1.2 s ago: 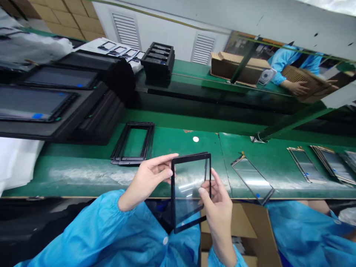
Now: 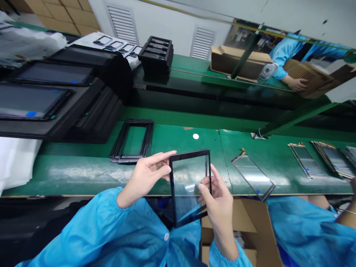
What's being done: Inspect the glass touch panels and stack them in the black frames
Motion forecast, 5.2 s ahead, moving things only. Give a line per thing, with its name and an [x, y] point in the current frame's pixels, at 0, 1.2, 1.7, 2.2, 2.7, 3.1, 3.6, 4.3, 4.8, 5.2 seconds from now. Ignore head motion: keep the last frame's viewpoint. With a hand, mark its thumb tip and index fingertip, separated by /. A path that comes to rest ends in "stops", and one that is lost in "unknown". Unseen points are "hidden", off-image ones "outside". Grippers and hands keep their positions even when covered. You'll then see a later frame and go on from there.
black-bordered glass touch panel: [191, 188] [188, 188] [189, 189] [190, 191] [186, 189] [184, 191] [182, 192] [175, 189] [174, 187] [167, 197]
black plastic bezel frame: [190, 186] [186, 184] [186, 184] [181, 180] [182, 178] [170, 181] [171, 183] [175, 186] [174, 186] [167, 197]
left hand: [175, 167]/[176, 152] [171, 165]/[173, 152] [171, 165]/[174, 151] [168, 162]/[169, 145] [165, 162]/[171, 164] [159, 160]/[164, 147] [158, 162]/[164, 150] [158, 163]/[164, 151] [158, 162]/[162, 152] [155, 174]/[161, 161]
right hand: [202, 182]/[210, 165] [199, 182]/[207, 166] [199, 182]/[208, 166] [199, 184]/[207, 167] [195, 185]/[207, 169] [193, 187]/[206, 170] [190, 184]/[203, 168] [187, 182]/[198, 166] [188, 182]/[199, 166] [193, 168]/[190, 164]

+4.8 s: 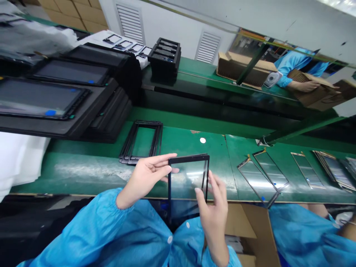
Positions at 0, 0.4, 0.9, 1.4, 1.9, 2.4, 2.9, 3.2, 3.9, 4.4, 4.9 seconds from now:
black-bordered glass touch panel: [188, 191] [184, 201] [185, 201] [178, 187] [177, 186] [176, 194] [176, 197] [179, 198] [185, 190] [181, 192] [195, 166]
black plastic bezel frame: [188, 190] [184, 201] [185, 201] [178, 187] [177, 186] [176, 194] [176, 197] [179, 198] [185, 190] [181, 192] [195, 166]
left hand: [175, 166]/[176, 155] [172, 178]/[176, 164] [176, 189]/[188, 171] [162, 169]/[158, 158] [158, 167]/[157, 151] [175, 174]/[179, 175] [177, 170]/[182, 165] [175, 174]/[180, 170] [167, 167]/[168, 160] [175, 175]/[184, 167] [180, 170]/[181, 163]
right hand: [201, 186]/[211, 171] [209, 173]/[204, 169] [190, 180]/[192, 168] [217, 173]/[206, 184] [212, 177]/[209, 172] [211, 181]/[208, 179] [211, 173]/[199, 174] [212, 172]/[200, 180] [228, 176]/[214, 171] [214, 182]/[211, 179] [201, 173]/[208, 161]

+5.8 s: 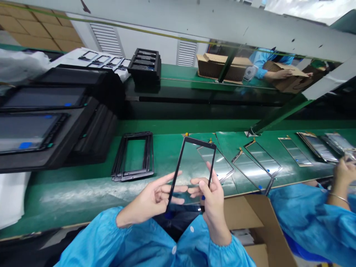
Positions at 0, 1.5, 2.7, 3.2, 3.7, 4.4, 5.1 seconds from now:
black-bordered glass touch panel: [192, 175] [179, 187] [191, 188] [180, 192] [166, 155] [23, 61] [63, 77]
black plastic bezel frame: [192, 175] [175, 187] [186, 190] [171, 198] [154, 161] [6, 53] hidden
left hand: [177, 205]/[181, 171] [163, 166]/[169, 157] [169, 177]/[178, 170] [170, 181]/[181, 177] [128, 154]/[139, 136] outside outside
right hand: [199, 178]/[207, 164] [183, 185]/[194, 169] [181, 198]/[181, 188] unknown

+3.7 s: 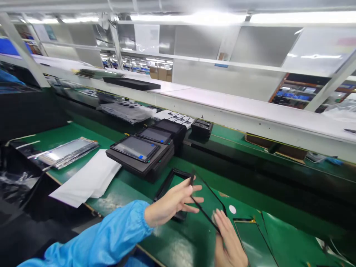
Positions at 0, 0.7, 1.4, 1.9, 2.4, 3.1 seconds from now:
black-bordered glass touch panel: [206, 204] [160, 118] [167, 126] stops
black plastic bezel frame: [206, 204] [161, 118] hidden hidden hidden hidden
black foam tray with framed panels: [135, 152] [135, 152] [135, 152] [135, 152] [142, 150] [148, 157]
left hand: [196, 188]/[198, 177] [166, 108]/[164, 107] [110, 145]/[112, 141] [111, 143]/[116, 143] [112, 146]/[119, 143] [117, 162]/[117, 159]
right hand: [219, 229]/[213, 215] [205, 207]/[206, 200] [163, 177]/[166, 170] [144, 167]/[160, 159] [168, 156]/[173, 155] [170, 149]/[166, 152]

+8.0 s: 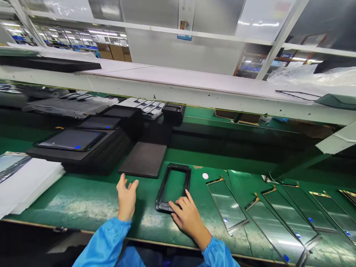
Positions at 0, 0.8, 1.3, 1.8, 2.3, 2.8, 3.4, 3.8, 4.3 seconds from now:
black plastic bezel frame: [174, 188] [175, 187] [178, 186] [198, 210] [206, 221] [208, 224] [210, 229] [211, 231] [209, 235]
black-bordered glass touch panel: [226, 204] [226, 204] [225, 211] [221, 222] [215, 237] [217, 241] [212, 236] [212, 232] [210, 231]
left hand: [143, 173]/[140, 168] [165, 170]/[164, 171] [169, 171]/[167, 161] [190, 194]/[192, 181] [195, 204]/[199, 191] [196, 206]/[199, 193] [197, 206]/[198, 192] [197, 204]/[197, 189] [197, 209]/[198, 197]
right hand: [173, 213]/[168, 203] [176, 213]/[171, 208] [207, 226]/[216, 207] unknown

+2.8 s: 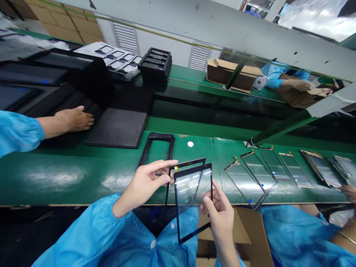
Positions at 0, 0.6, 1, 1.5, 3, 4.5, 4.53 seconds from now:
black plastic bezel frame: [186, 191] [188, 195] [189, 195] [187, 200] [179, 197] [181, 204] [180, 205]
black-bordered glass touch panel: [194, 202] [190, 199] [190, 198] [187, 199] [180, 196] [182, 204] [182, 204]
left hand: [173, 176]/[178, 163] [175, 176]/[178, 161] [175, 174]/[177, 159] [175, 178]/[177, 166] [166, 172]/[160, 167] [176, 184]/[181, 169] [177, 188]/[182, 169]
right hand: [207, 195]/[210, 180] [203, 193]/[208, 179] [202, 192]/[208, 178] [210, 189]/[215, 173] [217, 179]/[209, 191] [203, 180]/[193, 189] [198, 181]/[189, 190]

